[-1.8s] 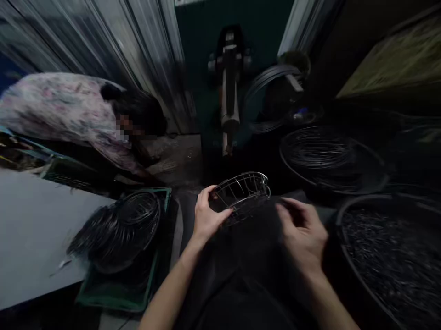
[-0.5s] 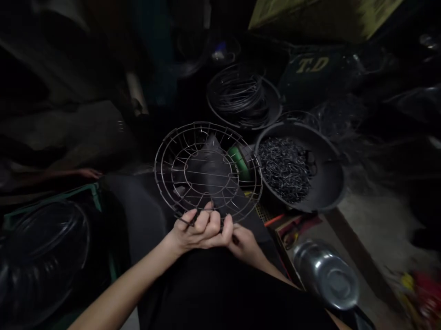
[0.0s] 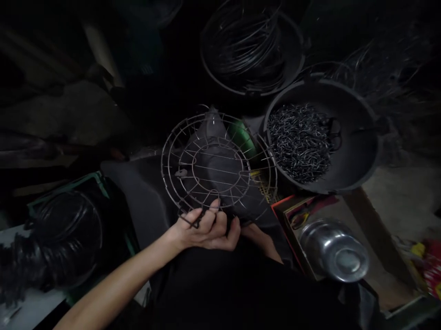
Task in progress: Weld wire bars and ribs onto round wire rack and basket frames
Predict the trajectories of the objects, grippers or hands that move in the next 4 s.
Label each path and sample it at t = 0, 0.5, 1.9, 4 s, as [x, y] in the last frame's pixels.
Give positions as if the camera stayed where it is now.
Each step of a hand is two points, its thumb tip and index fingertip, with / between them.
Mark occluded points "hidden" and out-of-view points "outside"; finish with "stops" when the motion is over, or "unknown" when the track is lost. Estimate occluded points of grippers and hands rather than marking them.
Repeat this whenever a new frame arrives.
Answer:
round wire basket frame: [218, 168] [234, 155] [163, 163] [144, 176]
left hand: [210, 219]/[232, 229] [208, 209]/[209, 199] [166, 182]/[154, 166] [162, 174]/[150, 155]

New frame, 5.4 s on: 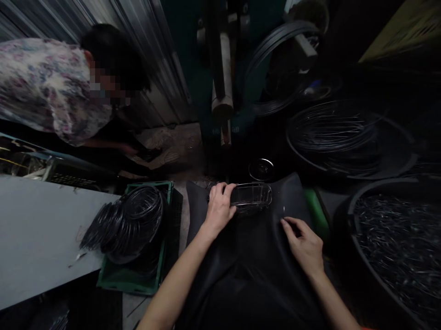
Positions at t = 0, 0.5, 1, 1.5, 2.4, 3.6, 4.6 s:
round wire basket frame: [245, 197] [248, 189] [242, 192] [241, 181] [228, 168] [225, 157] [225, 150]
short bent wire piece: [284, 213] [260, 199] [256, 197] [246, 188] [236, 170] [230, 161] [230, 155]
left hand: [231, 205]/[236, 186] [227, 200]/[230, 188] [228, 199]/[230, 182] [225, 193]/[226, 177] [216, 181]/[218, 164] [215, 171]/[217, 157] [216, 164]/[216, 150]
right hand: [284, 221]/[283, 220] [260, 207]/[259, 206] [257, 204]/[257, 205] [246, 194]/[246, 195] [234, 174]/[236, 175] [231, 164]/[231, 164] [231, 158]/[231, 158]

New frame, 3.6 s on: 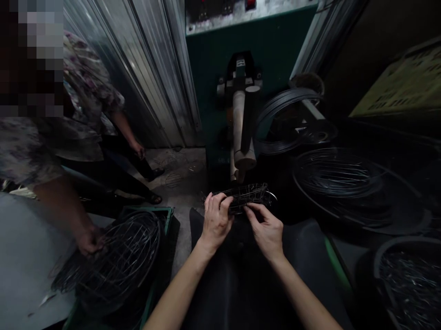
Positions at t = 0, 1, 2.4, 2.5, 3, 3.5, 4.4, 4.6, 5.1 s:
round wire basket frame: [239, 198] [239, 190] [238, 188] [238, 188] [240, 187] [239, 186] [240, 186] stops
short bent wire piece: [245, 204] [244, 196] [242, 193] [242, 193] hidden hidden hidden hidden hidden
left hand: [228, 211]/[233, 198] [228, 203]/[231, 191] stops
right hand: [246, 208]/[245, 206] [246, 200]/[245, 199] [244, 197]/[244, 195] stops

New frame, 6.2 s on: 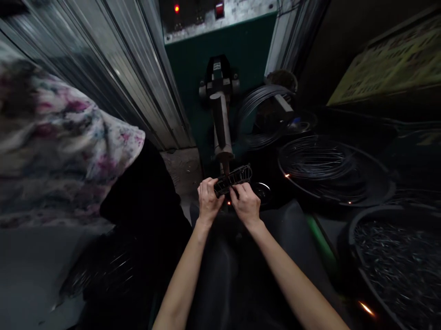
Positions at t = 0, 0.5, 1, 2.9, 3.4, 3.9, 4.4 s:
round wire basket frame: [231, 180] [228, 183] [231, 185] [255, 220] [250, 221] [237, 204] [234, 200]
short bent wire piece: hidden hidden hidden hidden [299, 249] [245, 207] [236, 198]
left hand: [220, 193]/[217, 181] [219, 196]/[202, 180] [215, 200]/[206, 189] [245, 229]/[236, 207] [242, 232]/[236, 210] [231, 214]/[228, 197] [230, 210]/[227, 195]
right hand: [232, 188]/[231, 189] [335, 242]/[333, 240] unknown

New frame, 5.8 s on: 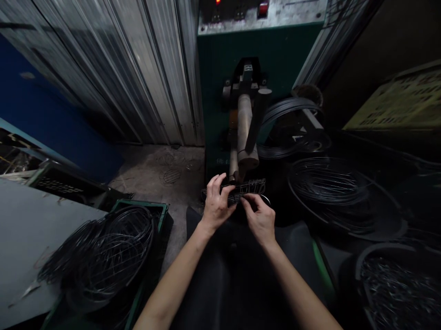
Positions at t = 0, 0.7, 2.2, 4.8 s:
round wire basket frame: [240, 191] [240, 189] [240, 187] [247, 253]
left hand: [234, 201]/[234, 187] [235, 199]/[233, 187] [235, 196]/[233, 184] [235, 252]/[235, 224]
right hand: [243, 199]/[242, 198] [242, 197]/[241, 196] [242, 197]/[241, 190] [364, 298]/[409, 323]

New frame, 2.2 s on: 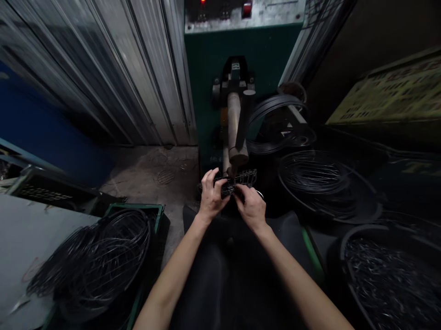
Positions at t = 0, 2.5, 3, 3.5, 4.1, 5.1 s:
round wire basket frame: [233, 182] [242, 245] [242, 246] [240, 244] [237, 233] [237, 225]
left hand: [228, 192]/[226, 180] [231, 245]/[230, 219] [236, 238]/[232, 211] [234, 235]/[232, 209] [223, 218]/[225, 200] [221, 208]/[220, 197]
right hand: [236, 192]/[235, 186] [348, 276]/[385, 292] [350, 279]/[368, 274] unknown

